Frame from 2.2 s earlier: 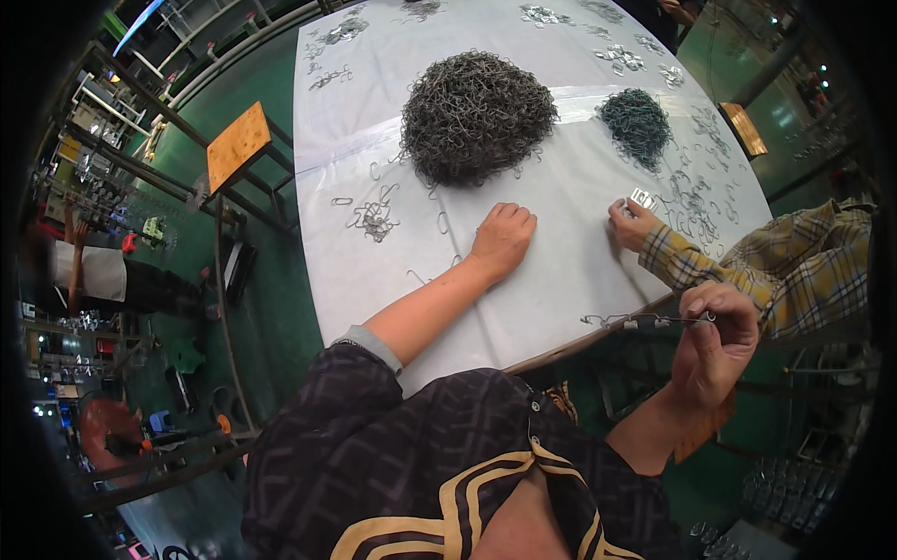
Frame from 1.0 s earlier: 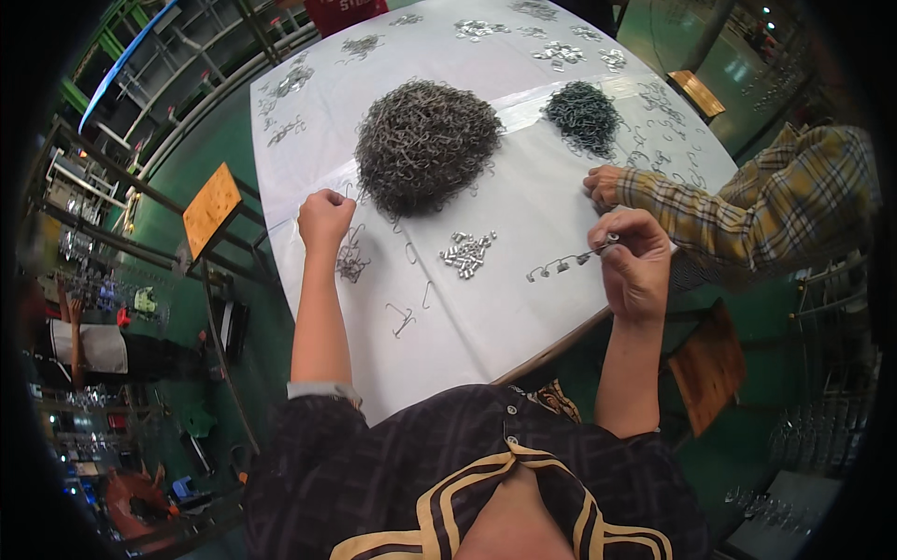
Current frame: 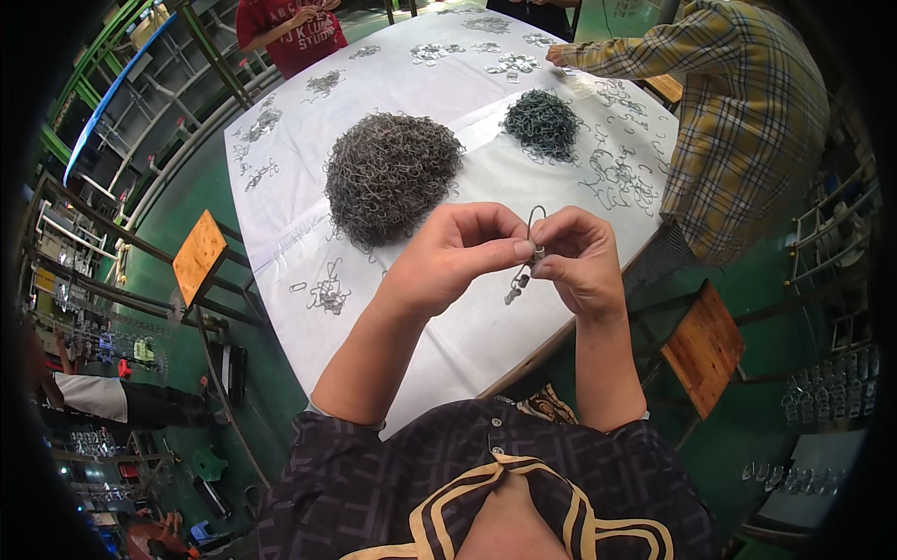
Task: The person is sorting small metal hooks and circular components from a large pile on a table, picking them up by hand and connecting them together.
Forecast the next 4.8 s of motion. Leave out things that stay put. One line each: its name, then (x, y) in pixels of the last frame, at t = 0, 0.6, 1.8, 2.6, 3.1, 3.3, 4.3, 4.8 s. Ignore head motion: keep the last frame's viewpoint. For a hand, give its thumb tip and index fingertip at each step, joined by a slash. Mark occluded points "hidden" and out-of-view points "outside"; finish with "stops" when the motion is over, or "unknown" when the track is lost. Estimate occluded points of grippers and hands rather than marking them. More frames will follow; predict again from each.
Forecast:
chain of linked hooks and sleeves: (524, 276) (494, 235) (539, 262) (548, 277) (546, 290) (554, 297) (717, 345) (673, 351)
wire hook: (534, 223) (481, 185) (543, 211) (556, 232) (566, 244) (571, 249) (755, 333) (711, 351)
small silver sleeve: hidden hidden (557, 199) (569, 222) (584, 232) (592, 234) (771, 325) (726, 350)
left hand: (529, 250)/(526, 248) (482, 215)/(476, 208) (533, 232)/(530, 225) (541, 254)/(539, 248) (554, 265)/(549, 258) (561, 273)/(554, 265) (352, 182)/(351, 137) (402, 207)/(401, 208)
right hand: (532, 271)/(541, 238) (498, 237)/(497, 230) (558, 214)/(557, 182) (565, 236)/(568, 207) (579, 243)/(584, 212) (585, 248)/(590, 217) (767, 336)/(774, 309) (718, 360)/(725, 340)

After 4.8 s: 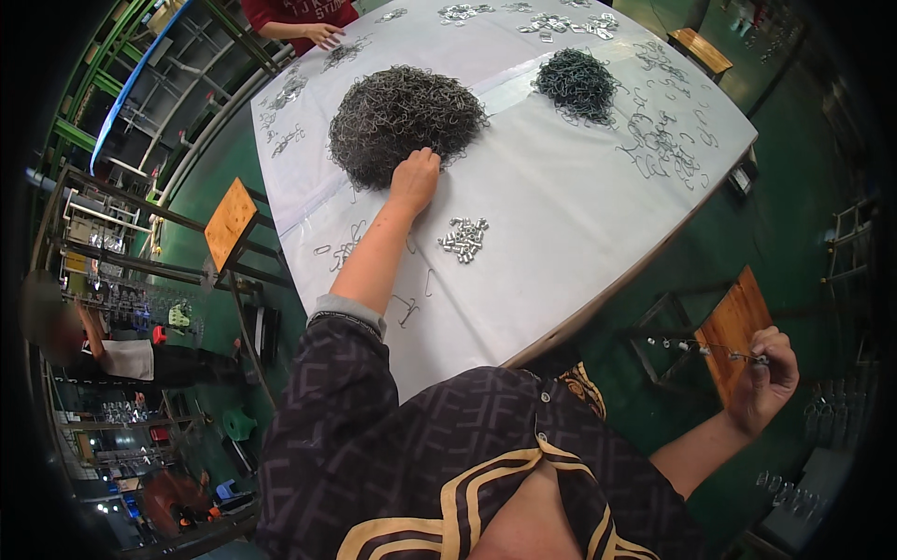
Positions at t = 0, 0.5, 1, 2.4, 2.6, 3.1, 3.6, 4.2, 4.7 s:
chain of linked hooks and sleeves: (708, 350) (653, 351) (633, 369) (596, 357) (587, 361) (577, 365) (581, 362) (600, 358) (595, 342)
small silver sleeve: (762, 360) (678, 355) (641, 362) hidden hidden hidden hidden hidden hidden
wire hook: hidden (476, 209) (638, 357) (601, 352) hidden hidden hidden (603, 353) (594, 331)
small silver sleeve: hidden hidden hidden hidden hidden hidden hidden (623, 301) (604, 323)
left hand: (432, 168)/(431, 169) (476, 217)/(474, 219) (629, 369)/(626, 362) (585, 352)/(590, 351) (577, 359)/(581, 357) (568, 364)/(576, 361) (568, 361)/(574, 359) (590, 353)/(593, 351) (583, 341)/(585, 331)
right hand: (753, 369)/(764, 348) (670, 363)/(678, 347) (632, 373)/(641, 356) (606, 298)/(602, 286) (540, 257)/(536, 248) (481, 232)/(486, 223) (492, 222)/(494, 217) (630, 299)/(621, 298) (611, 323)/(601, 322)

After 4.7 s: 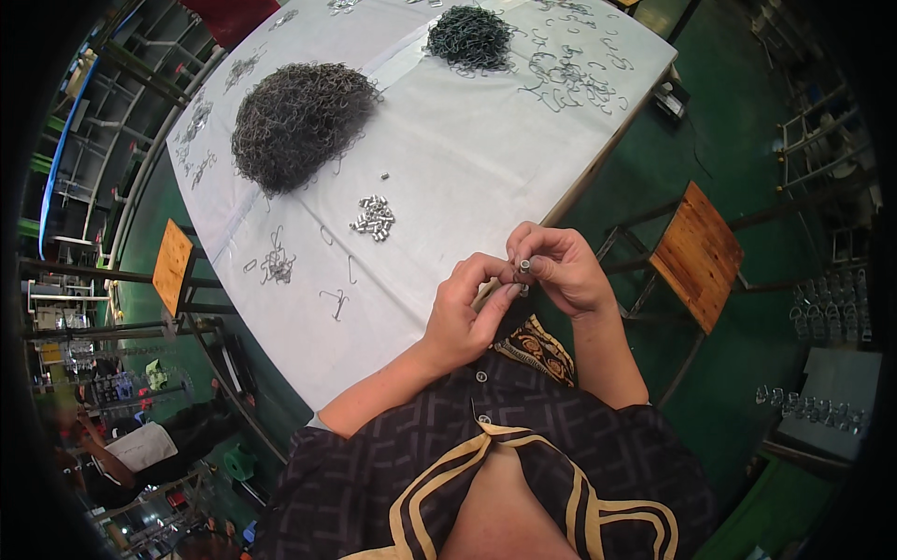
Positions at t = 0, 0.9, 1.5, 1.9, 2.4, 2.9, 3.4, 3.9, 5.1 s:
chain of linked hooks and sleeves: (521, 288) (518, 288) (529, 279) (531, 283) (532, 287) (525, 291) (512, 302) (518, 300) (527, 267)
small silver sleeve: (524, 266) (517, 263) (556, 279) (566, 274) (564, 279) (557, 284) (549, 289) (545, 291) (551, 270)
small silver sleeve: (384, 176) (384, 176) (366, 157) (355, 144) (342, 130) (301, 202) (301, 202) (301, 202) hidden
left hand: (511, 290)/(509, 280) (511, 287)/(509, 277) (380, 124)/(382, 110) (383, 121)/(382, 121) (362, 141)/(364, 141) (294, 203)/(293, 196) (303, 187)/(307, 182) (330, 161)/(332, 157) (429, 62)/(433, 64)
right hand: (531, 264)/(523, 265) (523, 262)/(518, 264) (559, 276)/(554, 278) (568, 275)/(562, 271) (564, 279)/(560, 277) (557, 282)/(555, 281) (550, 290)/(545, 284) (548, 293)/(542, 286) (556, 270)/(547, 268)

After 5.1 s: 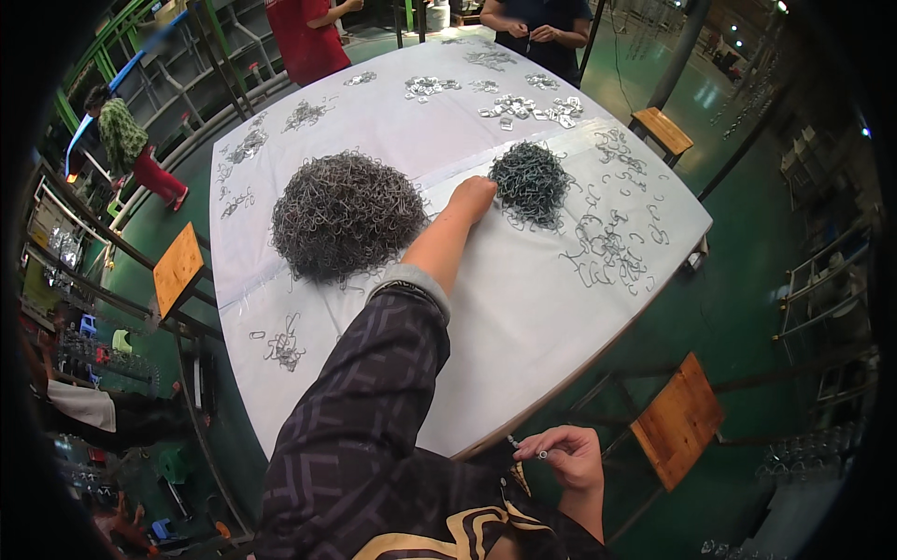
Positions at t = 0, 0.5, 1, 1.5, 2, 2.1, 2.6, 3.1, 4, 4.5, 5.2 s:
chain of linked hooks and sleeves: (523, 447) (514, 453) (526, 445) (519, 457) (504, 468) (504, 470) (502, 478) (502, 478) (514, 479) (503, 478) (479, 485)
small silver sleeve: (542, 454) (534, 456) (542, 450) (538, 461) (527, 468) (529, 469) (535, 473) (533, 472) (523, 468) (511, 467) hidden
small silver sleeve: hidden (492, 193) (445, 235) (392, 286) (377, 301) (374, 304) (363, 317) hidden hidden hidden hidden
wire hook: hidden hidden hidden hidden hidden hidden hidden (318, 257) (513, 464) (506, 464) hidden
left hand: (485, 191)/(487, 193) (482, 204)/(493, 192) (495, 193)/(497, 193) (391, 289)/(392, 283) (347, 301)/(350, 297) (350, 284)/(352, 281) (343, 267)/(342, 264) (319, 255)/(319, 256) (504, 477)/(504, 473) (497, 474)/(497, 471) (469, 483)/(474, 484)
right hand: (547, 456)/(540, 449) (538, 456)/(533, 452) (546, 449)/(540, 444) (538, 465)/(535, 456) (529, 471)/(525, 462) (529, 472)/(527, 462) (537, 477)/(532, 468) (534, 476)/(531, 468) (530, 467)/(521, 461) (517, 470)/(508, 461) (403, 331)/(404, 324)

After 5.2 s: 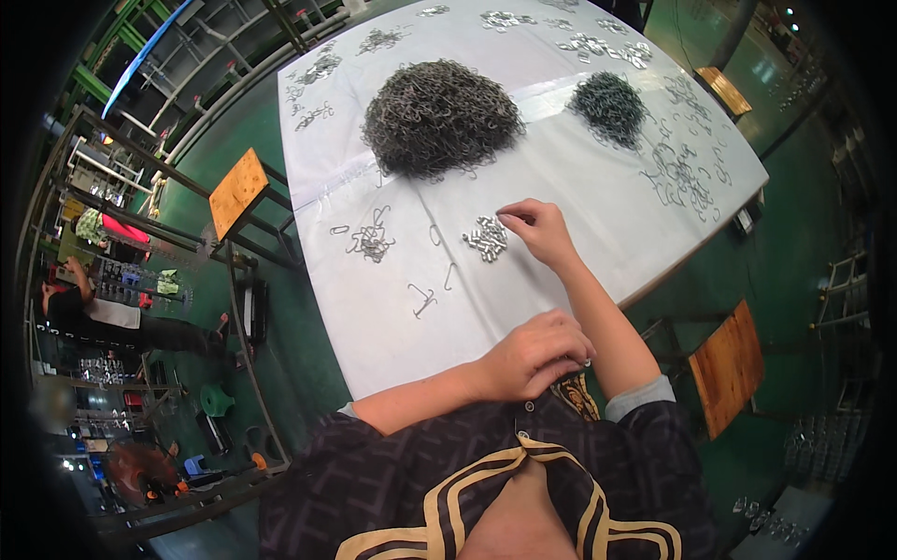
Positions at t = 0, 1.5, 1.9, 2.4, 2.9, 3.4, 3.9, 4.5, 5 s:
chain of linked hooks and sleeves: (584, 364) hidden (592, 371) (609, 353) (601, 352) (620, 349) (634, 331) (620, 353) (606, 361)
wire hook: hidden hidden (597, 369) (611, 342) (604, 339) hidden hidden hidden hidden
small silver sleeve: hidden (474, 189) (596, 262) (620, 336) (614, 337) (632, 357) (647, 350) (643, 361) (631, 364)
left hand: (573, 364)/(582, 360) (552, 356)/(563, 348) (580, 372)/(589, 369) (596, 351)/(605, 344) (592, 351)/(597, 342) (570, 160)/(570, 157) (574, 117)/(571, 115) (452, 233)/(449, 231) (469, 168)/(466, 169)
right hand: (503, 220)/(502, 216) (477, 192)/(480, 186) (599, 270)/(602, 252) (619, 344)/(624, 325) (614, 345)/(617, 332) (626, 365)/(635, 349) (645, 363)/(654, 342) (639, 372)/(648, 355) (626, 373)/(635, 357)

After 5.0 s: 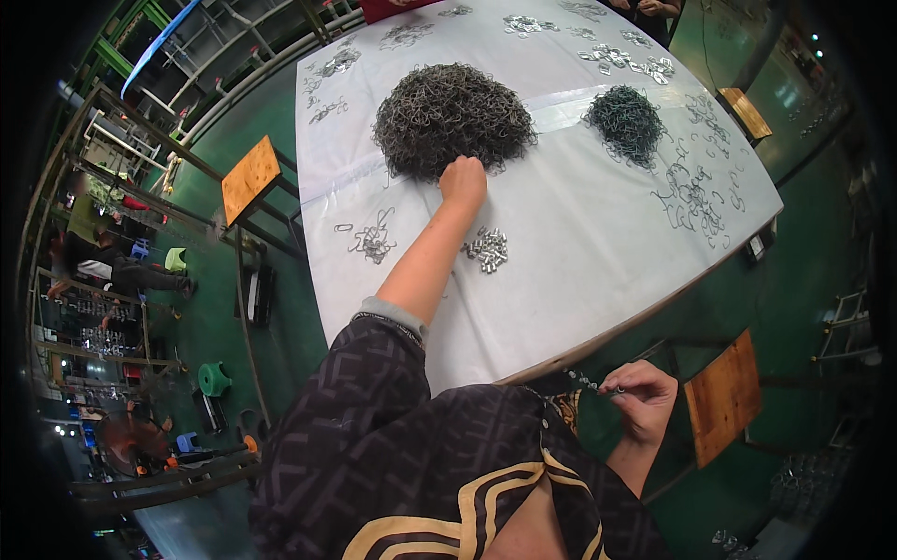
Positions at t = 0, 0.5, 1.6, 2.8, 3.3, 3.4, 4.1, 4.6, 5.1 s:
chain of linked hooks and sleeves: (593, 385) (580, 393) (574, 398) (582, 399) hidden hidden hidden hidden hidden
small silver sleeve: (618, 391) (617, 393) hidden (589, 392) hidden hidden hidden hidden hidden
left hand: (475, 174)/(472, 176) (458, 202)/(458, 198) (491, 233)/(491, 232) (576, 396)/(584, 396) (583, 408)/(585, 405) (583, 411)/(584, 405) (581, 412)/(580, 407) stops
right hand: (612, 400)/(622, 384) (610, 401)/(621, 386) (610, 398)/(618, 383) (579, 404)/(596, 377) (608, 312)/(601, 308) (589, 297)/(587, 292) (584, 302)/(586, 291) stops

